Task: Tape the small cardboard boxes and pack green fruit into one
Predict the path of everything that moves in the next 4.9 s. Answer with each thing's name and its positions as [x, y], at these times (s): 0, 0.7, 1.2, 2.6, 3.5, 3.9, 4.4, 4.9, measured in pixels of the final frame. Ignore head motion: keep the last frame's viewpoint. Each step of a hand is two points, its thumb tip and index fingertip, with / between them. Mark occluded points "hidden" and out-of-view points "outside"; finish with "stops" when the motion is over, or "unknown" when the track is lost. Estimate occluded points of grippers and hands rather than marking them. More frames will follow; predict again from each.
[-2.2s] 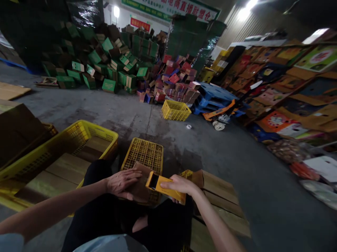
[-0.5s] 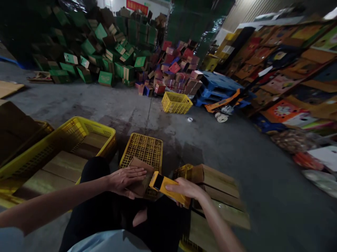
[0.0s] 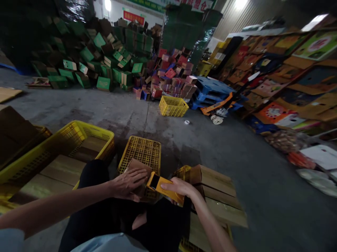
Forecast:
small brown cardboard box: [137, 178] [138, 177] [136, 180] [137, 188] stops
yellow tape dispenser: [165, 188] [172, 193] [163, 191] [136, 181] [137, 181] [141, 183] [142, 182] [150, 186]
left hand: [138, 202]/[150, 178] [139, 206]/[150, 178] [135, 177]/[137, 161] [121, 190]/[123, 173] [121, 198]/[127, 174] [122, 196]/[128, 176] [125, 205]/[131, 178] [127, 206]/[133, 180]
right hand: [161, 186]/[167, 193] [171, 191]/[176, 200] [160, 189]/[167, 193] [132, 178]/[136, 185] [132, 179]/[139, 186] [138, 180]/[143, 188] [137, 180]/[144, 188] [147, 184]/[152, 191]

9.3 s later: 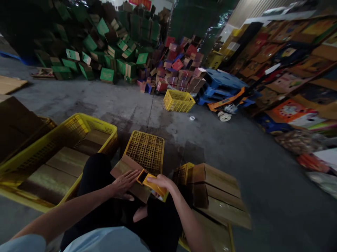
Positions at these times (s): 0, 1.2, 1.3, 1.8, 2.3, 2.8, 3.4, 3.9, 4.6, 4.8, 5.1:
small brown cardboard box: [132, 178] [133, 177] [132, 177] [132, 177] [133, 176] [130, 168] stops
yellow tape dispenser: [153, 185] [158, 190] [158, 191] [162, 193] [162, 193] [157, 185] [162, 189] [163, 189] [169, 196] [170, 198] [173, 201]
left hand: [133, 199]/[141, 175] [139, 202]/[146, 179] [138, 201]/[146, 179] [139, 205]/[147, 180] [141, 197]/[148, 180] [139, 191]/[147, 174] [139, 192]/[149, 176] [140, 196]/[150, 177] [140, 201]/[151, 180] stops

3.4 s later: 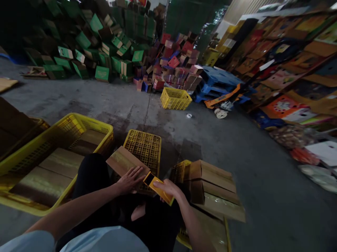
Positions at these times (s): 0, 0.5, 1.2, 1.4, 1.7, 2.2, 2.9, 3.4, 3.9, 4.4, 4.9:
yellow tape dispenser: [158, 188] [159, 188] [165, 194] [167, 196] [169, 198] [167, 196] [159, 191] [156, 190] [152, 188] [154, 190] [161, 163]
left hand: [137, 191]/[146, 175] [137, 195]/[147, 175] [138, 200]/[148, 179] [137, 200]/[148, 179] [137, 200]/[148, 179] [138, 200]/[148, 179] [139, 202]/[147, 180] [140, 201]/[148, 180] [140, 200]/[148, 180] stops
right hand: [155, 183]/[158, 192] [156, 183]/[159, 193] [162, 188]/[167, 198] unknown

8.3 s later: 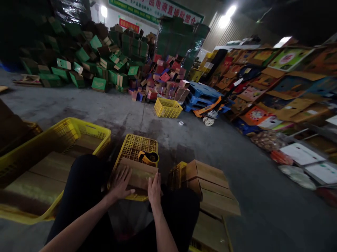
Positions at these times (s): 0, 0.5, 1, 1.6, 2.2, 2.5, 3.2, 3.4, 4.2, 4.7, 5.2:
left hand: [133, 188]/[131, 169] [130, 171]/[121, 160] [129, 179]/[122, 162] [129, 189]/[126, 170] [128, 187]/[133, 174] [126, 183]/[123, 170] [131, 182]/[136, 173] [131, 180]/[135, 171] [137, 193]/[142, 180] [126, 178]/[125, 168] [131, 188]/[136, 177]
right hand: [150, 177]/[157, 172] [152, 177]/[158, 171] [151, 180]/[158, 173] [141, 188]/[151, 179] [126, 181]/[130, 172] [137, 186]/[143, 177] [124, 173]/[125, 167] [131, 175]/[134, 166] [130, 185]/[137, 173] [143, 185]/[151, 179] [129, 187]/[136, 175]

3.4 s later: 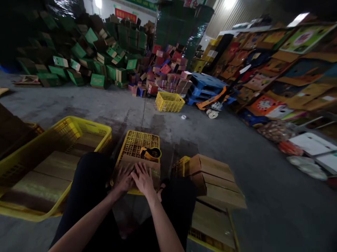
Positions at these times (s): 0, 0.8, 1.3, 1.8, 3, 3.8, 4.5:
left hand: [133, 177]/[137, 168] [140, 189]/[144, 177] [128, 176]/[127, 166] [134, 185]/[138, 174] unknown
right hand: [133, 173]/[136, 164] [133, 182]/[139, 170] [146, 182]/[154, 175] [131, 185]/[138, 172] [125, 171]/[128, 163] [135, 187]/[135, 173] [141, 183]/[149, 172]

